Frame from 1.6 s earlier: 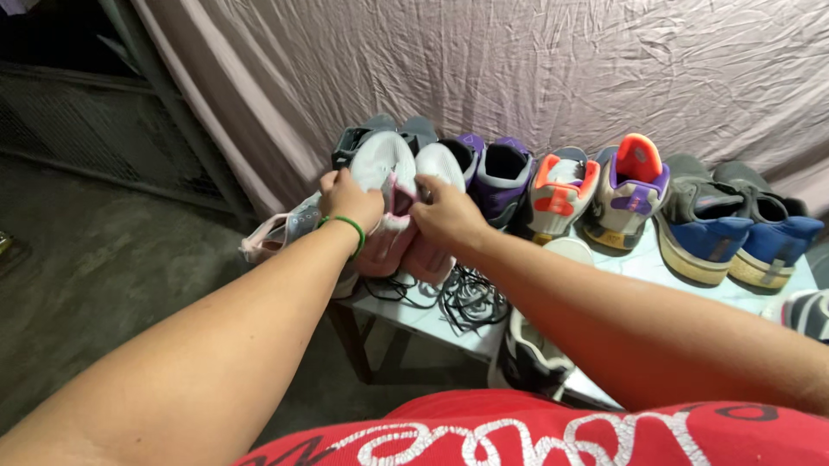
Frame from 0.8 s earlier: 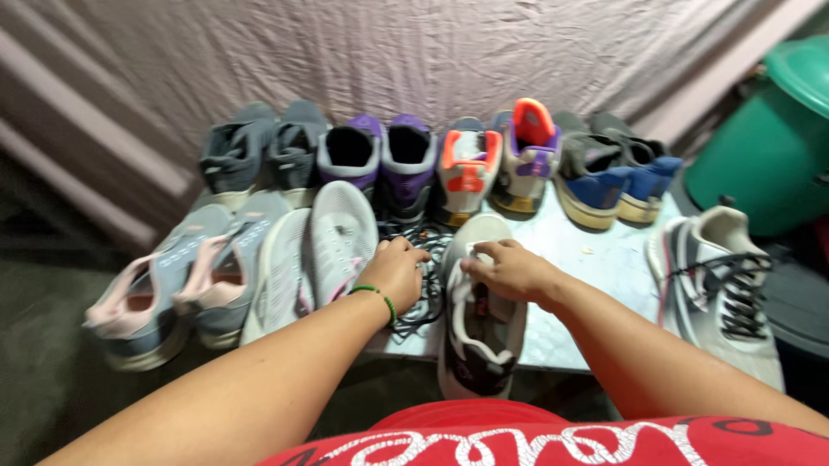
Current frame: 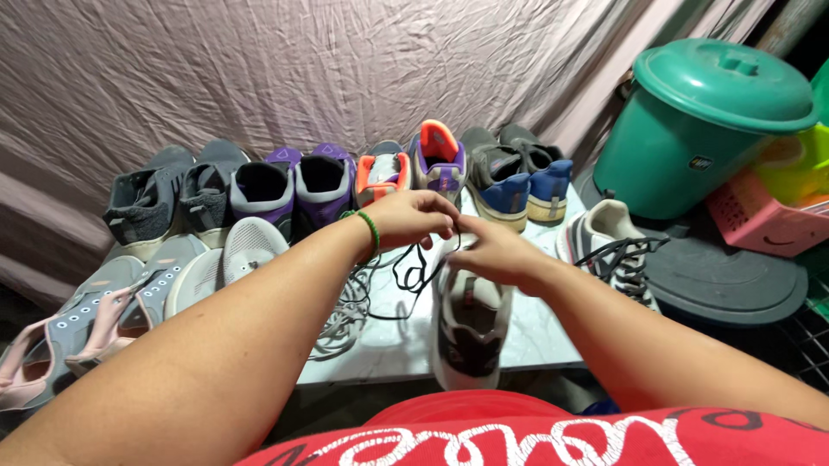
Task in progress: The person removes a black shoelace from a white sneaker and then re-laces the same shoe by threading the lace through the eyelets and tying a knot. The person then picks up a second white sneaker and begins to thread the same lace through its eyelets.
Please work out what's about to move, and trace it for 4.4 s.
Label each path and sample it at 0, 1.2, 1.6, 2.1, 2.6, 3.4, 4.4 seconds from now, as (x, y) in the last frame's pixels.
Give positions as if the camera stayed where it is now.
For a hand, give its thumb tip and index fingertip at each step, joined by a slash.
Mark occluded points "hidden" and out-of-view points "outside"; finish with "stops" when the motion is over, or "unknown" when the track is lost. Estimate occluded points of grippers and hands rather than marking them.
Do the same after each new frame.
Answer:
black shoelace: (412, 268) (526, 210) (536, 281) (553, 296) (506, 281) (507, 293) (507, 261)
left hand: (447, 223)/(455, 221) (458, 188)/(468, 202) (532, 227)/(530, 213) (503, 287)/(469, 273) (485, 295)/(498, 256) (512, 242)/(517, 252) (435, 262)/(434, 280)
right hand: (457, 258)/(452, 232) (631, 219)/(613, 218) (534, 235)/(519, 227) (600, 259)/(592, 234) (505, 276)/(509, 267) (583, 238)/(581, 238) (583, 248)/(570, 252)

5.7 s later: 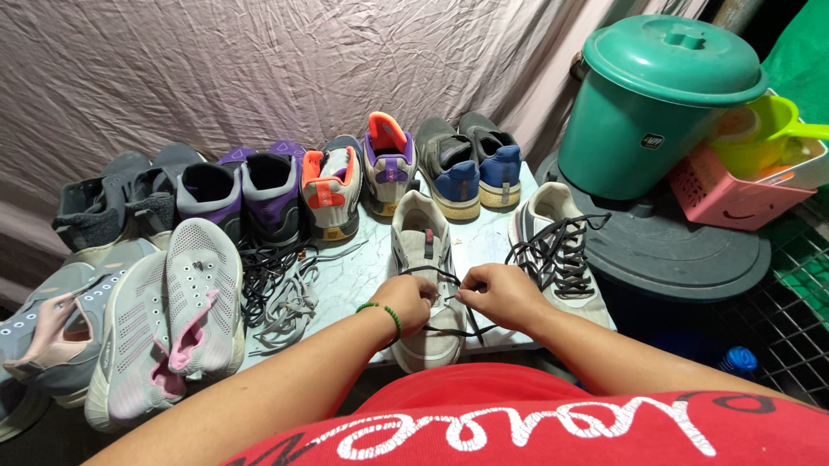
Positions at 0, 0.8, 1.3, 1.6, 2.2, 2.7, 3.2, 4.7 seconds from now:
black shoelace: (444, 287) (423, 295) (441, 291) (443, 286) (415, 287) (417, 295) (422, 295) (438, 311)
left hand: (426, 304)/(436, 295) (409, 304)/(410, 297) (430, 301)/(433, 298) (417, 287)/(429, 290) (401, 303)/(405, 306) (394, 296)/(397, 303) (399, 311)/(392, 312) (414, 322)/(417, 244)
right hand: (458, 297)/(465, 294) (422, 300)/(424, 295) (456, 299)/(459, 294) (452, 295)/(459, 291) (413, 313)/(410, 306) (424, 291)/(418, 282) (414, 303)/(410, 299) (416, 297)/(419, 294)

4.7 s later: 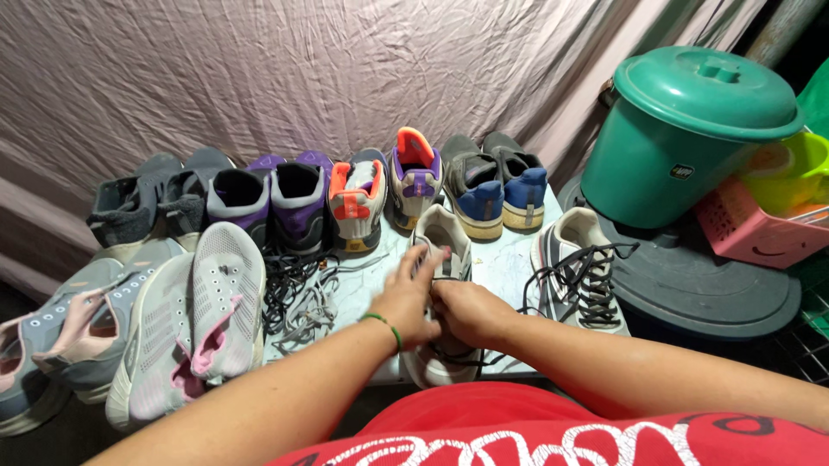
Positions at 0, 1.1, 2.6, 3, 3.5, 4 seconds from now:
black shoelace: (456, 324) (460, 292) (448, 277) (455, 294) (443, 280) (451, 285)
left hand: (433, 332)/(440, 256) (428, 332)/(419, 276) (433, 338)/(412, 294) (396, 312)/(419, 287) (419, 312)/(421, 279) (437, 329)/(410, 292)
right hand: (436, 308)/(438, 305) (473, 226)/(470, 200) (500, 174)/(503, 179) (468, 235)/(466, 253) (535, 226)/(541, 233) (444, 299)/(435, 313)

